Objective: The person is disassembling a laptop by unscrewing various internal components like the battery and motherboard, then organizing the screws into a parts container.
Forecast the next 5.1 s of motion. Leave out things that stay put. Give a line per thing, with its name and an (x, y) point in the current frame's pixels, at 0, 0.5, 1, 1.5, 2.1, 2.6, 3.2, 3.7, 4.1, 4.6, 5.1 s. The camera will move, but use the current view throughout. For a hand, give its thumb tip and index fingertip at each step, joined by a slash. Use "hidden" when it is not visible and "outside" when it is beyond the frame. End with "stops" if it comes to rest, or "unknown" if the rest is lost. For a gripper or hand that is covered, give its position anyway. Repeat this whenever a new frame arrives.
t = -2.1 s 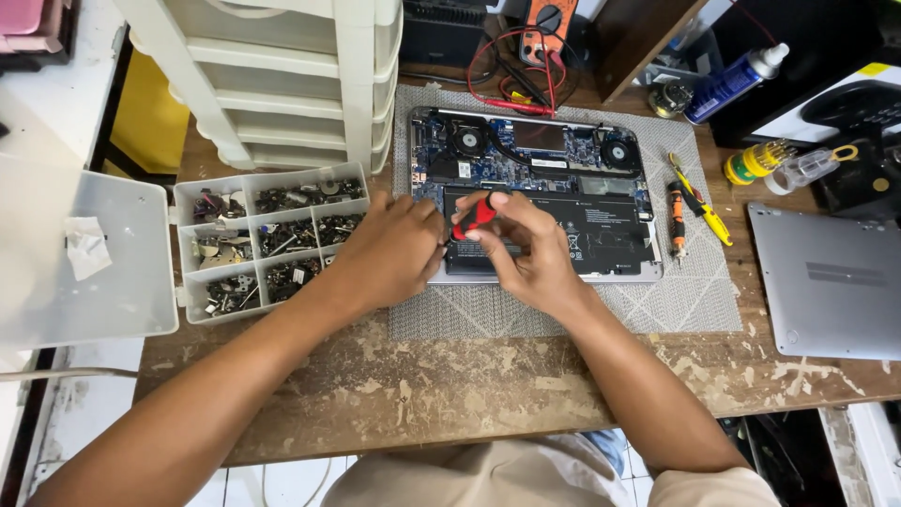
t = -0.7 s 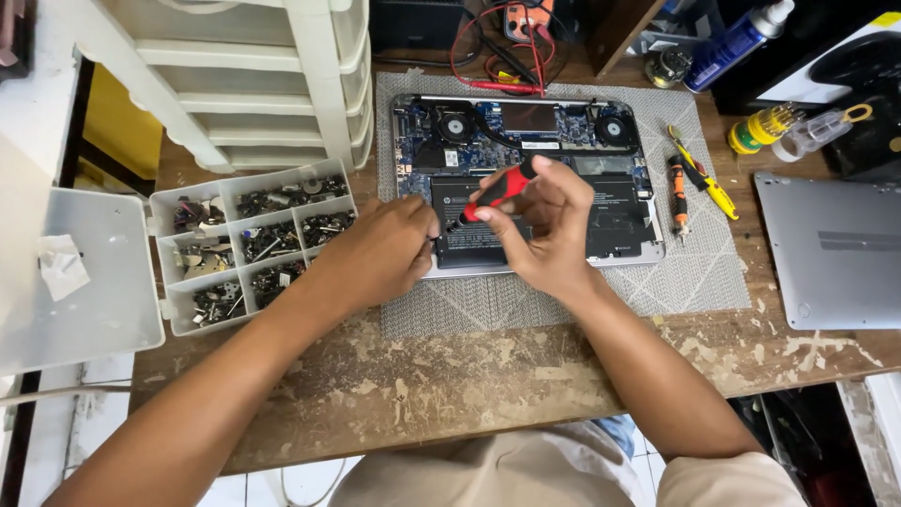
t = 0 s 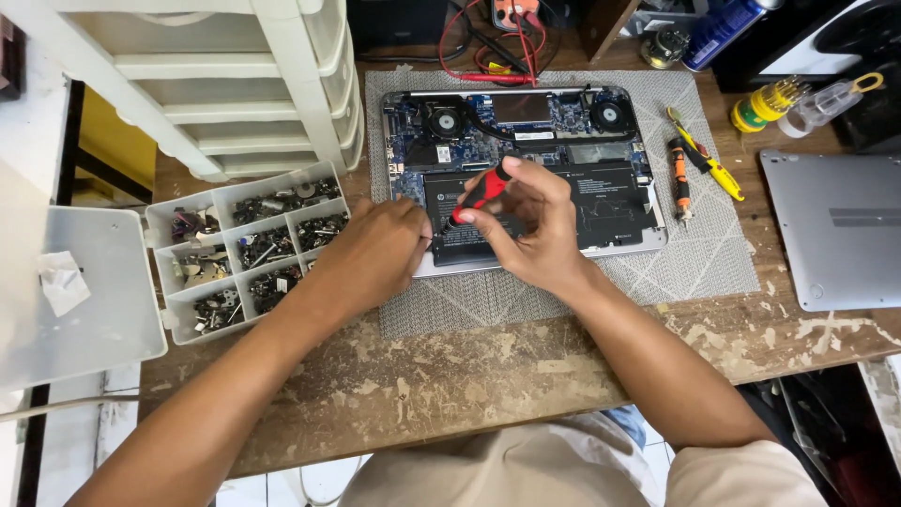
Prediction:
red and black screwdriver: (479, 193) (477, 193) (465, 201) (443, 233) (435, 230) (430, 243) (439, 240) (428, 279) (446, 231) (449, 209) (446, 222)
left hand: (416, 246)/(418, 242) (411, 242)/(411, 230) (418, 260)/(421, 243) (413, 257)/(417, 240) (400, 263)/(412, 246) (399, 267)/(417, 240) (405, 262)/(414, 238) (395, 272)/(412, 244) (399, 266)/(414, 238) stops
right hand: (471, 213)/(512, 158) (471, 210)/(512, 153) (456, 220)/(491, 175) (443, 242)/(443, 223) (435, 242)/(427, 216) (447, 249)/(430, 234) (441, 249)/(437, 233) (436, 276)/(416, 236) (435, 252)/(444, 229) (434, 228)/(447, 178) (446, 240)/(447, 210)

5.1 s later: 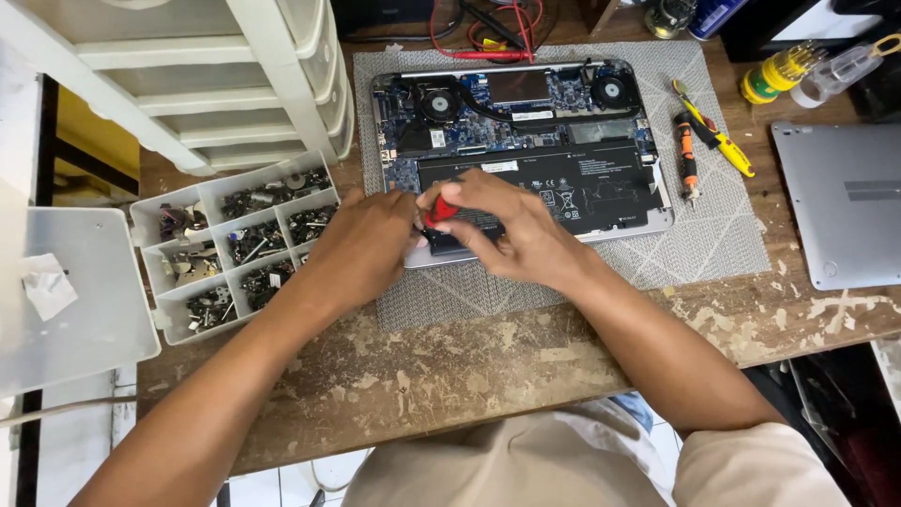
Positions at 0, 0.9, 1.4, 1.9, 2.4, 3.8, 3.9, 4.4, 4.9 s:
red and black screwdriver: (441, 210) (434, 232) (437, 232) (534, 134) (535, 138) (397, 170) (382, 168) (381, 179) (368, 195)
left hand: (400, 252)/(406, 225) (396, 255)/(406, 230) (406, 246)/(411, 227) (437, 235)/(420, 211) (459, 226)/(444, 197) (309, 258)/(310, 253) stops
right hand: (442, 229)/(440, 197) (447, 248)/(433, 233) (454, 247)/(431, 251) (533, 134)/(605, 65) (542, 136)/(586, 77) (399, 161)/(428, 79) (386, 163)/(415, 81) (396, 179)/(427, 110) (387, 205)/(403, 142)

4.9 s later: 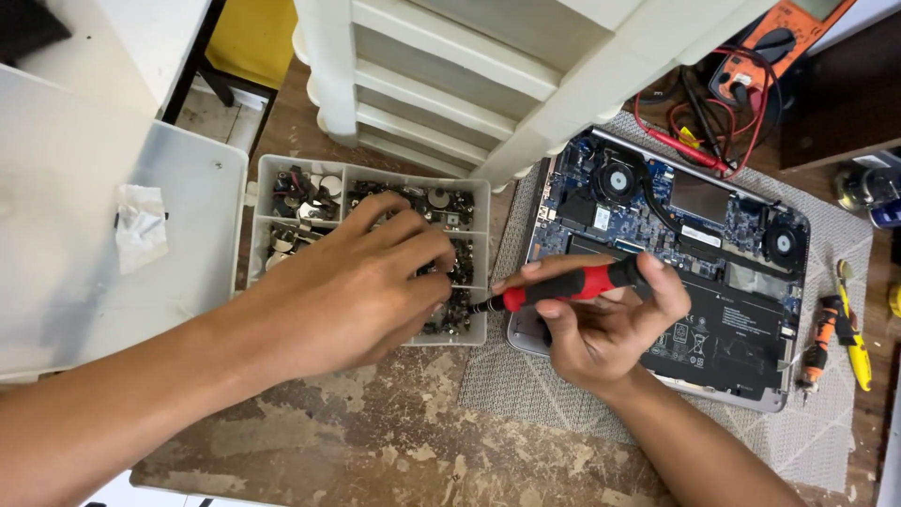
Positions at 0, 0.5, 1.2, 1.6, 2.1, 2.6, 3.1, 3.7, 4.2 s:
red and black screwdriver: (546, 289) (545, 293) (564, 247) (569, 236) (569, 236) (574, 238) (585, 236) (660, 279) (646, 324)
left hand: (430, 307)/(430, 306) (426, 342)/(433, 335) (449, 315)/(476, 299) (462, 337)/(470, 293) (465, 328)/(480, 304) (471, 328)/(483, 312) (466, 297)/(480, 284) (457, 280)/(474, 269) (456, 272)/(471, 264)
right hand: (556, 304)/(636, 266) (555, 308)/(630, 273) (588, 243)/(659, 187) (596, 225)/(650, 174) (588, 228)/(646, 181) (592, 227)/(642, 190) (616, 224)/(654, 188) (682, 261)/(846, 278) (626, 326)/(827, 376)

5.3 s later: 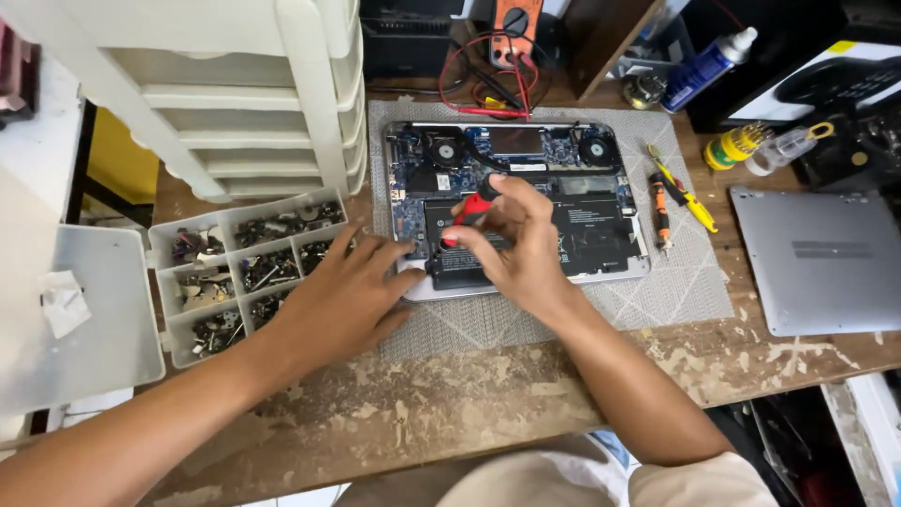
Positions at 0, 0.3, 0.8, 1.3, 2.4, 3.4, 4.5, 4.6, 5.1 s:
red and black screwdriver: (469, 213) (462, 218) (465, 217) (448, 236) (448, 227) (448, 232) (452, 235) (465, 227) (448, 224)
left hand: (408, 315)/(413, 283) (397, 305)/(409, 284) (393, 302)/(408, 281) (367, 306)/(409, 284) (356, 299)/(421, 277) (354, 295)/(416, 278) (357, 298)/(416, 281) (364, 297)/(415, 281) (357, 300)/(420, 275)
right hand: (451, 232)/(499, 179) (449, 231)/(494, 178) (451, 234)/(497, 182) (435, 255)/(460, 206) (455, 242)/(468, 208) (448, 244)/(467, 215) (442, 246)/(474, 212) (434, 246)/(495, 210) (439, 243)/(464, 201)

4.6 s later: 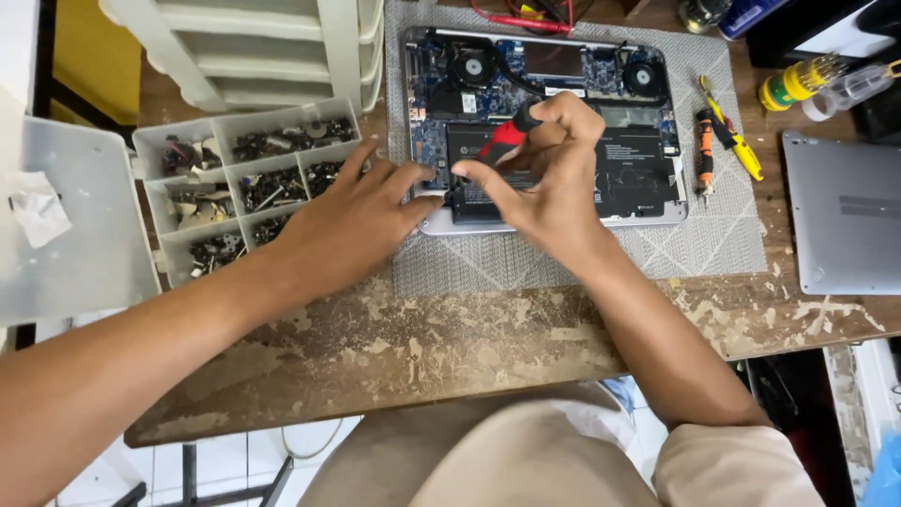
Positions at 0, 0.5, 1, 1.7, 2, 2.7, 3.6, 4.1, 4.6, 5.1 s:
red and black screwdriver: (498, 144) (481, 137) (478, 149) (495, 141) (498, 145) (504, 143) (496, 145) (500, 140) (507, 141) (515, 136)
left hand: (375, 225)/(431, 211) (368, 228)/(438, 204) (366, 229)/(437, 207) (373, 232)/(429, 218) (373, 233)/(434, 222) (373, 228)/(444, 206) (363, 237)/(447, 198) stops
right hand: (460, 166)/(538, 121) (465, 163)/(505, 105) (467, 173)/(504, 127) (490, 161)/(527, 104) (482, 167)/(534, 107) (477, 168)/(541, 111) (463, 174)/(521, 115) (483, 162)/(534, 101) (508, 160)/(552, 100) (493, 163)/(561, 95)

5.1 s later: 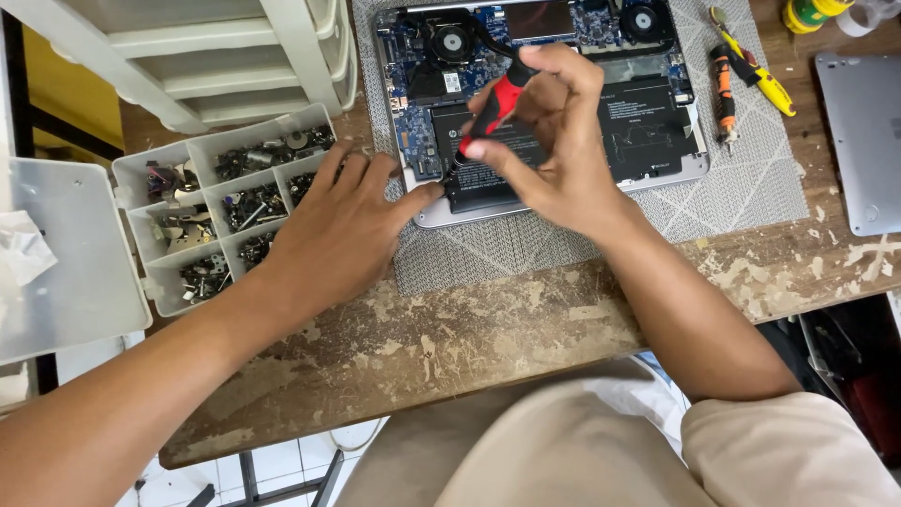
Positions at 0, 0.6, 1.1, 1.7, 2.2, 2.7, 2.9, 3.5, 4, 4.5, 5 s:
red and black screwdriver: (489, 115) (529, 81) (532, 88) (519, 107) (499, 138) (485, 147) (488, 146) (485, 146) (383, 187) (370, 203) (433, 129)
left hand: (379, 234)/(436, 187) (428, 205)/(409, 177) (408, 195)/(407, 184) (276, 182)/(301, 182) (327, 181)/(311, 173) (308, 203)/(314, 195) (311, 214)/(312, 200) (308, 216)/(310, 203) (310, 225)/(311, 205) (306, 207)/(312, 198) (313, 230)/(348, 161)
right hand: (472, 147)/(529, 62) (521, 84)/(602, 13) (527, 87)/(620, 8) (516, 108)/(592, 37) (503, 141)/(570, 61) (487, 154)/(552, 73) (491, 155)/(557, 71) (490, 151)/(569, 74) (400, 200)/(425, 142) (386, 217)/(406, 164) (431, 137)/(491, 48)

